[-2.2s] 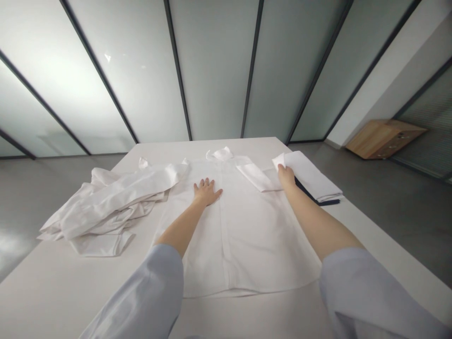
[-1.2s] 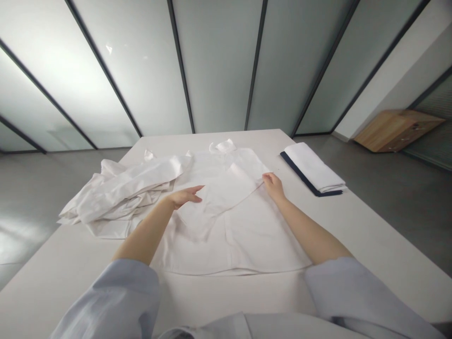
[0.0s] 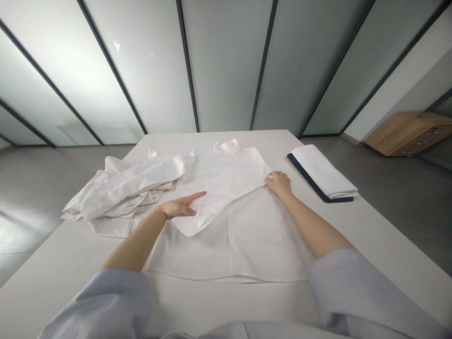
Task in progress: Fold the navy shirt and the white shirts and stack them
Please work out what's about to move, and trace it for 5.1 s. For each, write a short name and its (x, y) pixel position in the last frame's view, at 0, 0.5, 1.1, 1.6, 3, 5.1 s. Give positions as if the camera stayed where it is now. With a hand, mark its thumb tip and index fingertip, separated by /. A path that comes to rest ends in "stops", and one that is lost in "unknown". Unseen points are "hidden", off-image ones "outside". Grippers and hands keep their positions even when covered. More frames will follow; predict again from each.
left hand: (195, 214)/(206, 194) (205, 193)/(204, 183) (202, 204)/(201, 191) (203, 202)/(202, 192) (211, 190)/(202, 181) (215, 190)/(216, 186)
right hand: (267, 179)/(269, 176) (270, 176)/(272, 171) (256, 160)/(259, 162) (254, 161)/(258, 157) (250, 187)/(255, 178) (255, 188)/(256, 181)

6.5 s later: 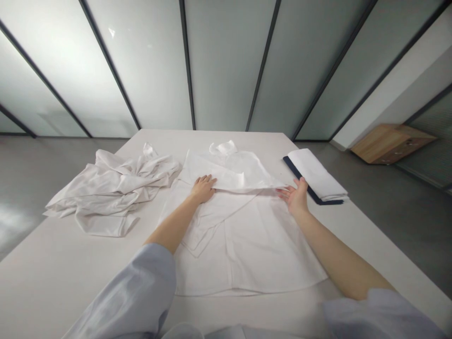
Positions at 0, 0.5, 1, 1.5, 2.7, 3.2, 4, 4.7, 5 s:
white long-sleeved shirt: (229, 204) (228, 204) (227, 205) (225, 205) (225, 215) (225, 216) (225, 223) (225, 229) (225, 229)
left hand: (213, 189)/(216, 180) (204, 186)/(209, 177) (181, 179)/(188, 172) (178, 175)/(182, 173) (205, 167)/(197, 162) (201, 170)/(195, 164) unknown
right hand: (294, 178)/(285, 179) (282, 204)/(276, 201) (282, 220)/(279, 220) (268, 201)/(265, 196) (246, 180)/(248, 173) (246, 185)/(249, 177) unknown

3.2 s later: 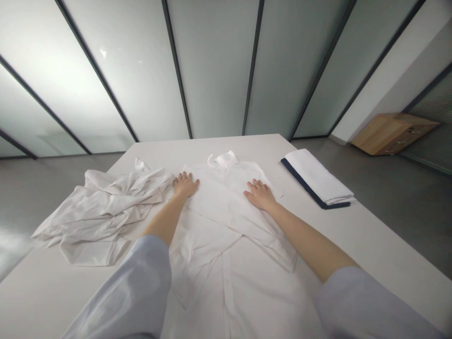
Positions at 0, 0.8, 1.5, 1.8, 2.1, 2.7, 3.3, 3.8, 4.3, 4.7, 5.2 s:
white long-sleeved shirt: (226, 228) (226, 235) (226, 243) (226, 243) (225, 246) (226, 248) (225, 245) (225, 245) (224, 246) (226, 246) (227, 218)

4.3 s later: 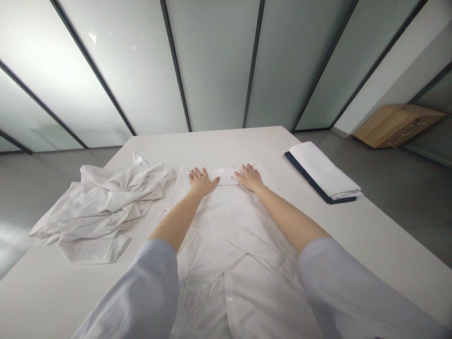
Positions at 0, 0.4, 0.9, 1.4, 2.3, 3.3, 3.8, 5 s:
white long-sleeved shirt: (226, 241) (229, 242) (229, 213) (228, 190) (228, 177) stops
left hand: (218, 178)/(202, 169) (221, 202)/(210, 195) (226, 196)/(214, 185) (219, 180)/(213, 177) (226, 203)/(211, 184) (220, 213)/(219, 202) (228, 227)/(227, 211) (178, 215)/(191, 205)
right hand: (235, 174)/(242, 166) (238, 199)/(241, 192) (237, 184)/(239, 176) (232, 193)/(234, 182) (232, 206)/(234, 191) (240, 210)/(240, 197) (240, 212)/(239, 212) (276, 207)/(261, 198)

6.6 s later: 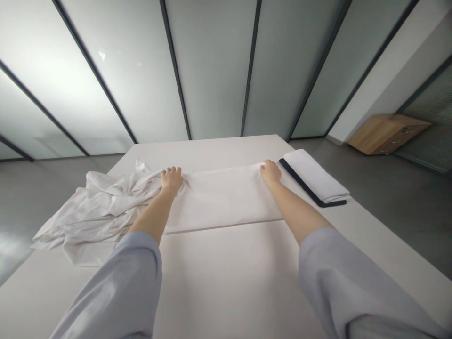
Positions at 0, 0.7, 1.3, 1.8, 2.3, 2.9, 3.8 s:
white long-sleeved shirt: (223, 196) (227, 196) (225, 204) stops
left hand: (180, 176)/(179, 171) (202, 191)/(194, 184) (191, 193)/(179, 185) (179, 183)/(178, 185) (177, 181)/(175, 184) (219, 183)/(218, 175) (210, 197)/(208, 194)
right hand: (263, 166)/(265, 163) (231, 204)/(233, 193) (247, 202)/(246, 193) (274, 181)/(275, 181) (274, 174)/(275, 174) (233, 179)/(231, 175) (239, 195)/(238, 191)

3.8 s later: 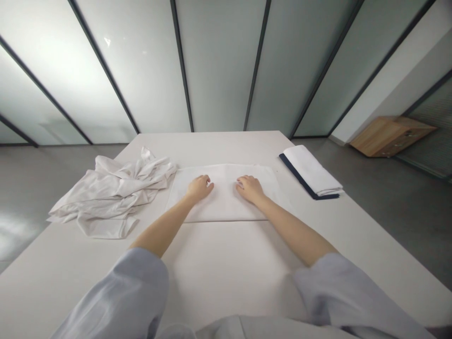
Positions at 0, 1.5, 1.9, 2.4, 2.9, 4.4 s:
white long-sleeved shirt: (226, 191) (226, 176) (226, 177) (228, 179) (229, 176) (224, 193)
left hand: (211, 185)/(209, 183) (200, 184)/(191, 177) (192, 185)/(184, 177) (208, 202)/(209, 191) (216, 200)/(213, 189) (201, 178)/(195, 165)
right hand: (238, 186)/(238, 182) (247, 186)/(249, 179) (258, 185)/(260, 179) (263, 178)/(265, 172) (229, 192)/(229, 185) (251, 181)/(249, 171)

